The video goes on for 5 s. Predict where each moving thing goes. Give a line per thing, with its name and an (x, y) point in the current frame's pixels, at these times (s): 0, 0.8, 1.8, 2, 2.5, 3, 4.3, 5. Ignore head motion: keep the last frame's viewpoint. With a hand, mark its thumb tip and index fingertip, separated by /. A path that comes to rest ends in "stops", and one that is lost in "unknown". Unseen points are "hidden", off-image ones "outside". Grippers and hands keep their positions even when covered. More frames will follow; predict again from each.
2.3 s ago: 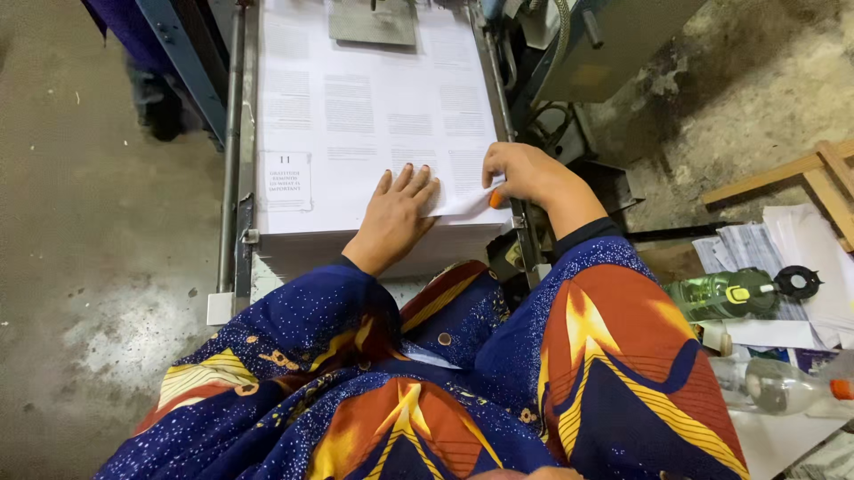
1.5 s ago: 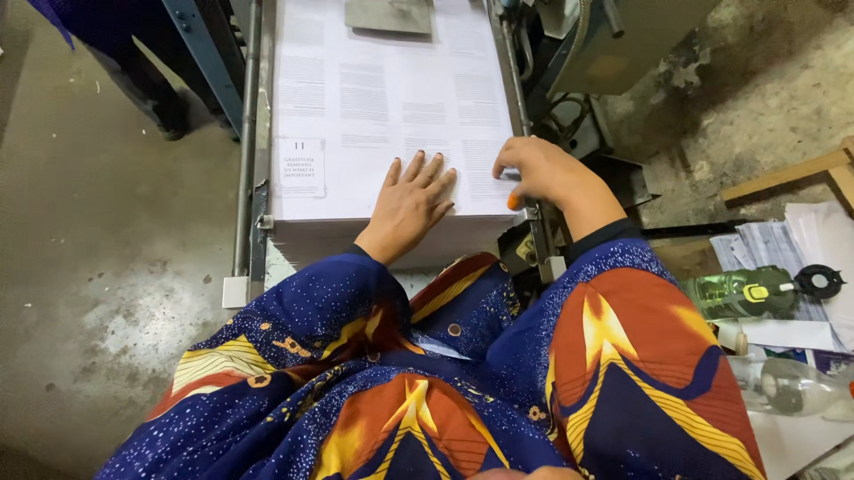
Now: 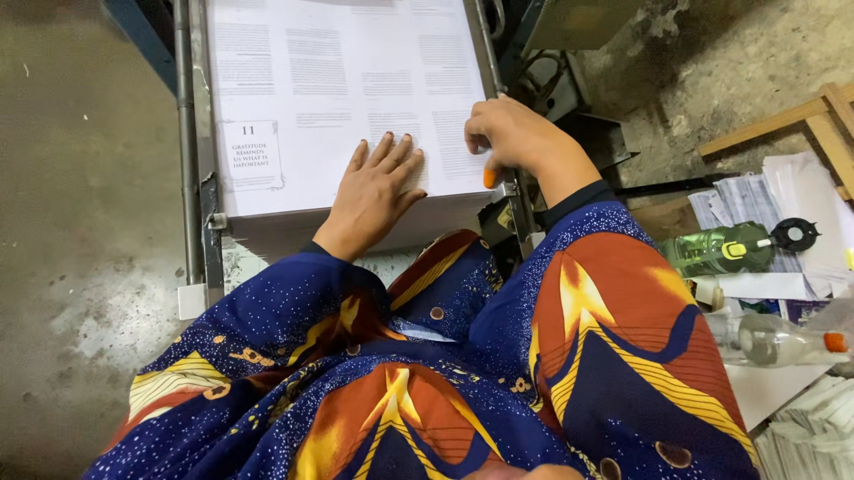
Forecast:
right hand: (486, 187)/(478, 151) (485, 187)/(481, 154) (487, 187)/(481, 157) (481, 186)/(481, 154) (482, 174)/(487, 155) (475, 173)/(481, 154) (485, 185)/(482, 159) (479, 181)/(483, 157)

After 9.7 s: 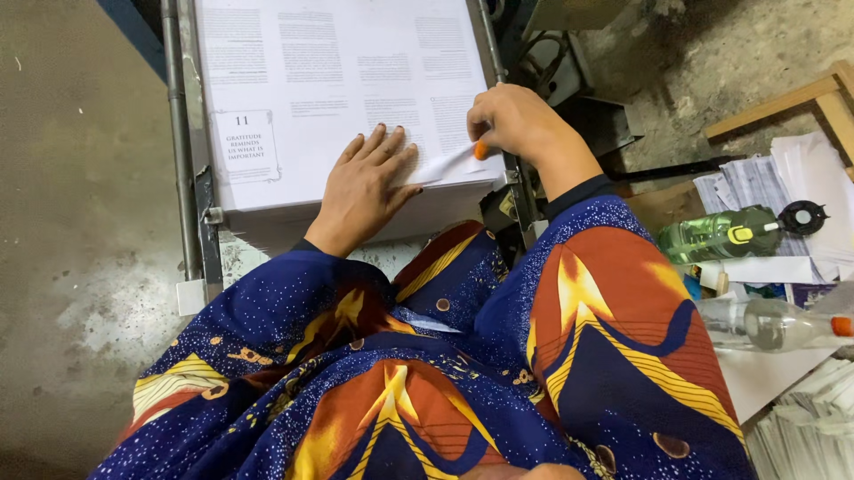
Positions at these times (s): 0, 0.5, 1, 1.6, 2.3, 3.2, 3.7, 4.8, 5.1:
right hand: (479, 157)/(479, 144) (489, 177)/(474, 144) (484, 149)/(481, 144) (480, 149)/(483, 143) (483, 155)/(483, 146) (490, 169)/(476, 142) (482, 147)/(481, 141) (483, 148)/(475, 137) (503, 213)/(539, 162)

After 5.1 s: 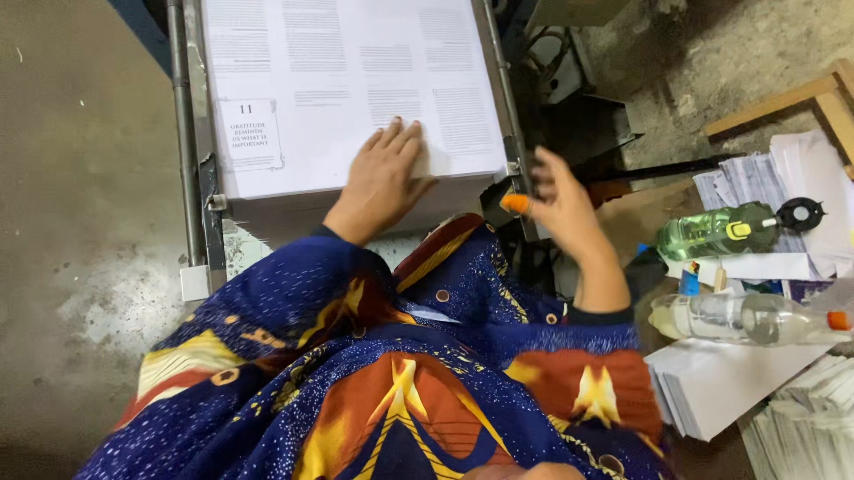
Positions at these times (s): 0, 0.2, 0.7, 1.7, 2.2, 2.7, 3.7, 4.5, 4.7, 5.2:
left hand: (435, 182)/(425, 142) (466, 204)/(447, 135) (458, 169)/(431, 134) (429, 144)/(429, 133) (433, 189)/(473, 155) (438, 175)/(439, 146) (395, 191)/(432, 166) (402, 190)/(416, 168) (398, 190)/(420, 161) (387, 191)/(431, 166)
right hand: (502, 201)/(538, 153) (502, 215)/(531, 173) (524, 215)/(546, 178) (526, 218)/(545, 183) (522, 218)/(537, 182) (546, 161)/(571, 128) (487, 140)/(482, 137) (487, 147)/(478, 135) (489, 169)/(472, 132) (482, 150)/(476, 129)

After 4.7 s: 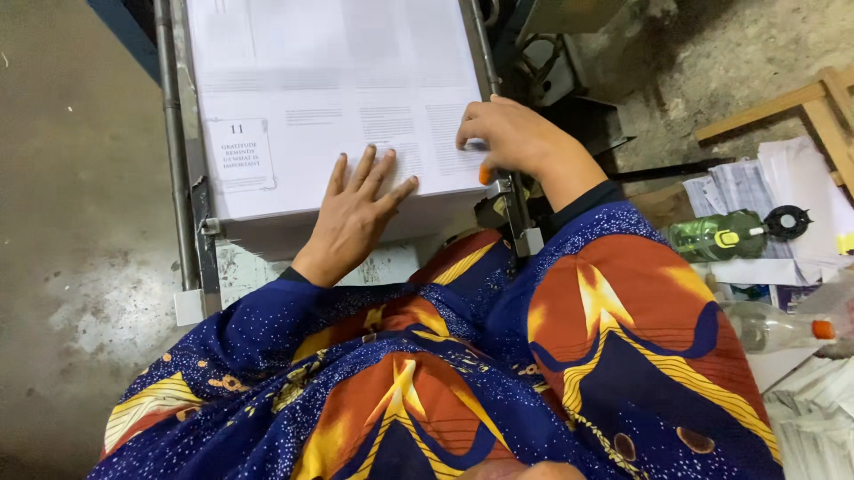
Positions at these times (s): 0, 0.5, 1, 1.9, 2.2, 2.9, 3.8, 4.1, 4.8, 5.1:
left hand: (392, 208)/(413, 180) (381, 210)/(424, 187) stops
right hand: (482, 185)/(464, 149) (475, 167)/(469, 146) (485, 180)/(462, 144) (489, 182)/(467, 145) (478, 168)/(471, 144) (482, 177)/(470, 148) (475, 168)/(471, 147) (480, 179)/(465, 147) (476, 165)/(469, 150) (480, 183)/(468, 149)

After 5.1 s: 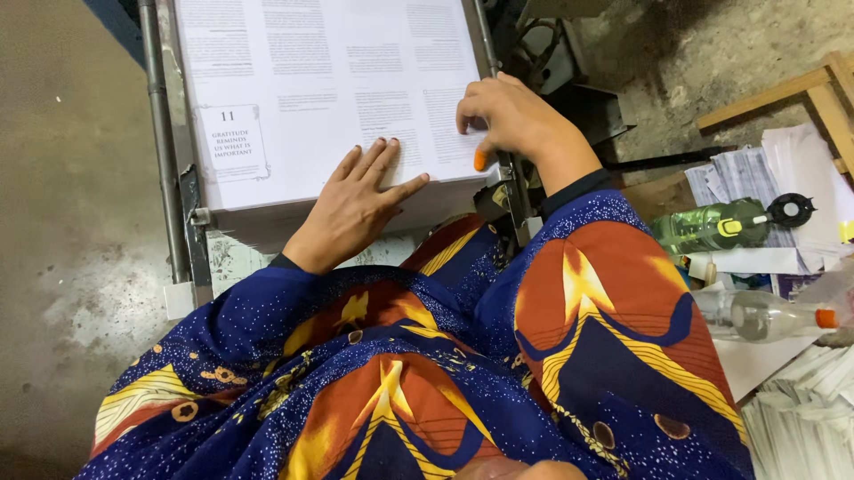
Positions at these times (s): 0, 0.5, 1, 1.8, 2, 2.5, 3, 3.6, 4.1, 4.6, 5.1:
right hand: (480, 170)/(467, 135) (476, 162)/(466, 133) (470, 150)/(466, 136) (469, 148)/(468, 136) (481, 170)/(463, 135) (473, 139)/(469, 134) (480, 169)/(467, 134) (483, 172)/(467, 135) (474, 151)/(472, 137) (469, 148)/(471, 132) (483, 172)/(466, 135)

